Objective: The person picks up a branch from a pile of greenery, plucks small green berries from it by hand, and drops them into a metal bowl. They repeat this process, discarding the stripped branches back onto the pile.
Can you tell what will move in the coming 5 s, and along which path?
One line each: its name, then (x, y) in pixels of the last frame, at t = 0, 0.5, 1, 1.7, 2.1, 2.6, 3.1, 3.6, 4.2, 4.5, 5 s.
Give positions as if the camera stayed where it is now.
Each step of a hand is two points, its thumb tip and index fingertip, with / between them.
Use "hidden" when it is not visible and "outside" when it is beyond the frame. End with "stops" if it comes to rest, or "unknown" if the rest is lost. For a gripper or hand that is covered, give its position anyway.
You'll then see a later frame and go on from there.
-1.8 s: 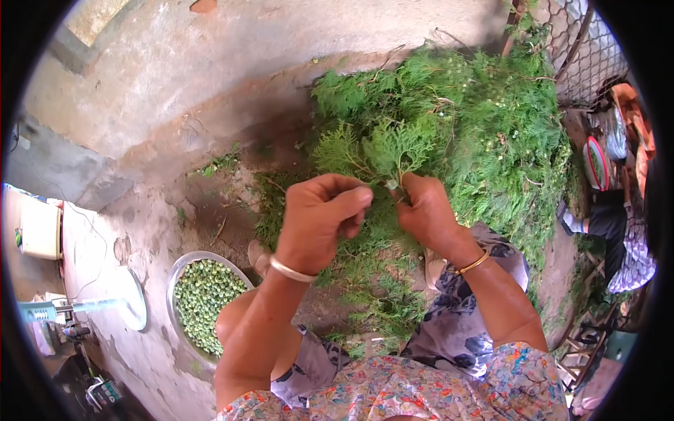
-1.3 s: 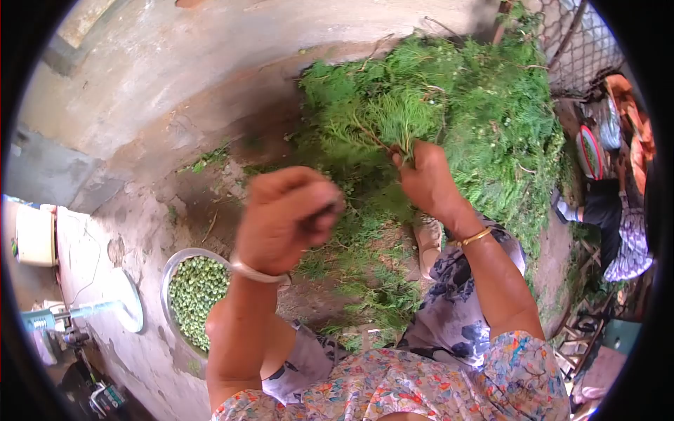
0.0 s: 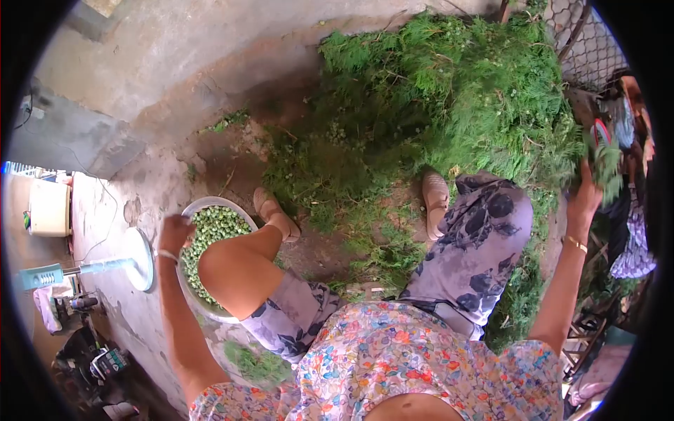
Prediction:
green cypress branch: hidden hidden (326, 175) (350, 145) (340, 103) (341, 98) (313, 96) (318, 107) (330, 109) (336, 115) (323, 110)
left hand: (193, 227)/(191, 220) (297, 164)/(289, 157) (325, 182)/(313, 177) (341, 149)/(335, 153) (358, 152)/(352, 146) (355, 144)/(344, 136) (319, 96)/(315, 89) (328, 114)/(326, 105) (350, 119)/(349, 110) (348, 129)/(348, 121) (337, 119)/(338, 111)
right hand: (584, 163)/(587, 157) (529, 323)/(544, 319) (410, 113)/(416, 96) (391, 118)/(402, 115) (357, 112)/(355, 115) (356, 113)/(355, 105) (353, 151)/(350, 136) (368, 112)/(367, 90) (359, 125)/(359, 114) (370, 103)/(368, 103) (359, 108)/(355, 112)

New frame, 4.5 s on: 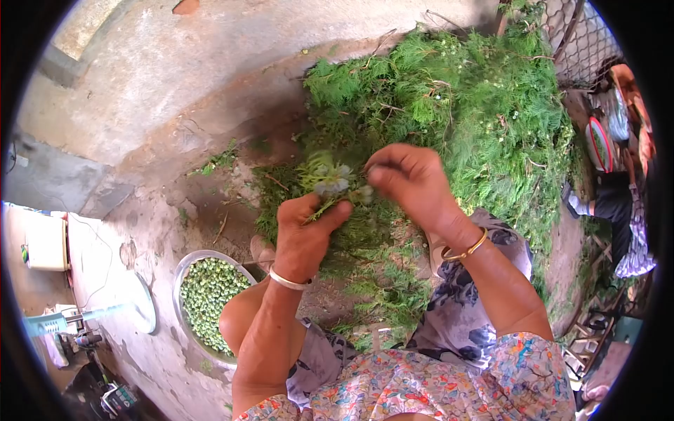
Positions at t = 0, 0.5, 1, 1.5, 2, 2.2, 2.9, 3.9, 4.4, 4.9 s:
green cypress branch: (331, 193) (315, 195) (320, 200) (314, 199) (305, 199) (316, 197) (319, 204) (314, 201) (318, 202) (312, 208)
handful of green berries: hidden hidden hidden hidden (375, 201) (368, 193) (371, 197) hidden hidden (395, 203)
left hand: (346, 210)/(345, 198) (332, 207)/(333, 194) (340, 210)/(342, 197) (331, 210)/(332, 199) (312, 202)/(315, 189) (336, 208)/(337, 192) (343, 220)/(338, 203) (334, 218)/(333, 200) (339, 219)/(335, 202) (327, 227)/(321, 206)
right hand: (370, 181)/(368, 178) (358, 192)/(352, 190) (357, 200)/(353, 189) (385, 175)/(381, 168) (364, 218)/(363, 201) (361, 211)/(357, 198) (365, 208)/(366, 204) (370, 204)/(362, 202) (371, 207)/(363, 205) (383, 187)/(381, 192)

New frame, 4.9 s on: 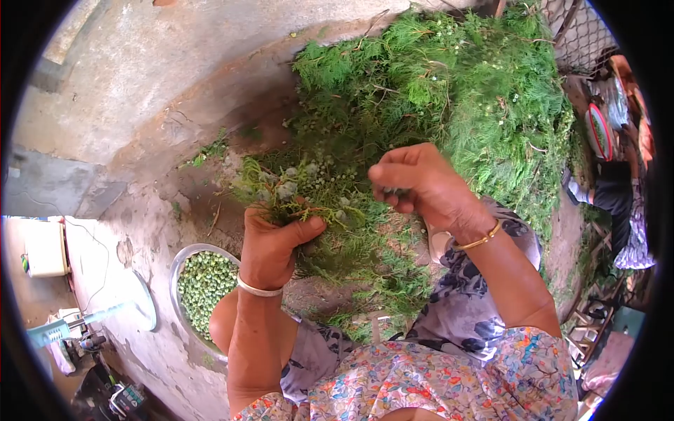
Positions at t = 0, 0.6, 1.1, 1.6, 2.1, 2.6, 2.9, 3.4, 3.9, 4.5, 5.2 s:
green cypress branch: (301, 200) (308, 201) (303, 200) (308, 195) (302, 192) (308, 192) (306, 191) (302, 205) (323, 212) (326, 203) (337, 211)
handful of green berries: (392, 192) hidden hidden hidden (406, 175) (403, 176) (402, 176) (398, 177) (376, 200) (398, 186) (374, 190)
left hand: (318, 221)/(310, 198) (329, 216)/(324, 194) (330, 218)/(328, 193) (340, 211)/(336, 190) (320, 201)/(315, 184) (344, 203)/(340, 184) (342, 202)/(338, 183) (325, 217)/(320, 197) (347, 230)/(344, 206) (344, 214)/(346, 200) (357, 225)/(360, 223)
right hand: (378, 175)/(376, 180) (358, 198)/(365, 209) (365, 181)/(368, 186) (357, 204)/(367, 216) (391, 163)/(390, 174) (358, 194)/(355, 181) (363, 198)/(359, 189) (390, 155)/(387, 166) (358, 180)/(354, 190) (381, 162)/(376, 165) (352, 217)/(351, 188)

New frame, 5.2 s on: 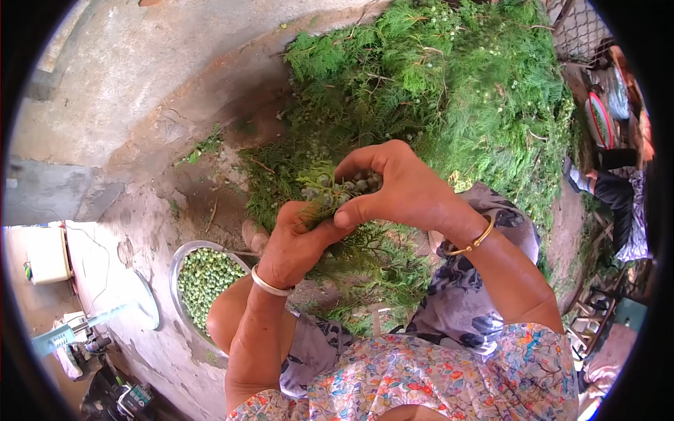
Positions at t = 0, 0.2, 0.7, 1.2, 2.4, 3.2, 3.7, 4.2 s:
green cypress branch: (326, 205) (326, 207) (327, 213) (332, 215) (317, 248) (322, 247) (295, 227) (301, 306)
handful of green berries: (364, 183) (366, 178) (364, 183) (365, 191) (344, 198) (354, 191) (374, 152) (137, 311)
left hand: (348, 220)/(352, 217) (351, 223)/(354, 221) (354, 231)/(355, 228) (357, 232)/(358, 229) (332, 259)/(337, 236) (334, 258)/(338, 245) (297, 200)/(307, 192) (248, 216)/(263, 185)
right hand: (342, 212)/(341, 181) (350, 205)/(346, 184) (348, 211)/(343, 188) (353, 218)/(346, 201) (333, 219)/(323, 210) (343, 219)/(341, 215) (382, 118)/(363, 130) (107, 292)/(123, 293)

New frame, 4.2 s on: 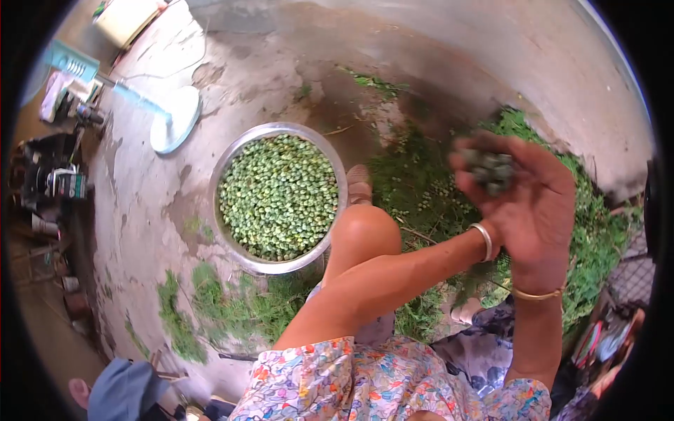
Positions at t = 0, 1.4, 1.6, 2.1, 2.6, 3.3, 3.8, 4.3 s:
green cypress branch: (476, 276) (541, 243) (541, 251) (532, 249) (525, 247) (532, 255) (539, 250) (528, 242)
left hand: (545, 210)/(543, 200) (544, 250)/(544, 239) (544, 260)/(545, 255) (535, 259)/(534, 251) (527, 266)/(525, 265) (533, 271)/(524, 270) (543, 257)/(533, 260) (532, 260)/(525, 260)
right hand: (518, 133)/(478, 135) (560, 237)/(561, 222) (554, 238)/(555, 225) (560, 239)/(556, 234) (533, 255)/(536, 243) (537, 254)/(539, 246) (537, 250)/(535, 247) (577, 239)/(573, 236)

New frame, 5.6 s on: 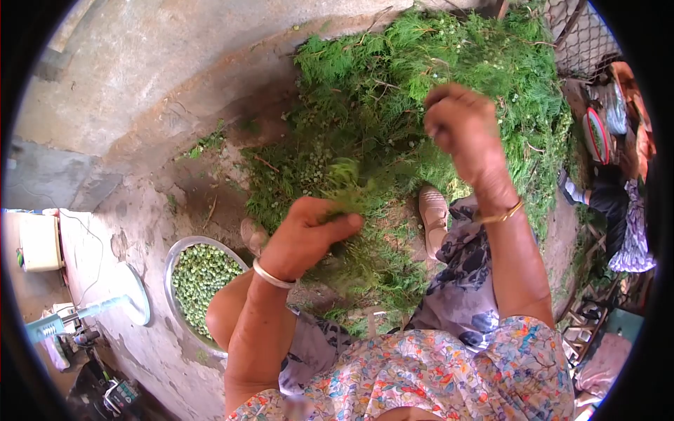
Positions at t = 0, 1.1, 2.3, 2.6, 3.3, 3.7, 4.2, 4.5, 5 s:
green cypress branch: (353, 210) (301, 207) (299, 201) (255, 200) (265, 200) (247, 197) (595, 337) hidden hidden
handful of green berries: hidden hidden (415, 130) (374, 181) (360, 202) hidden hidden hidden (474, 171)
left hand: (360, 223)/(359, 226) (264, 156)/(288, 158) (291, 189)/(289, 171) (211, 171)/(226, 167) (238, 170)/(246, 164) (215, 170)/(214, 163) (575, 350)/(598, 320) (543, 165)/(531, 146) (307, 213)/(307, 219)
right hand: (436, 111)/(425, 108) (347, 175)/(348, 191) (405, 103)/(405, 116) (366, 160)/(361, 171) (338, 175)/(339, 194) (368, 157)/(369, 173) (323, 206)/(336, 214) (412, 168)/(404, 176) (461, 135)/(448, 151)

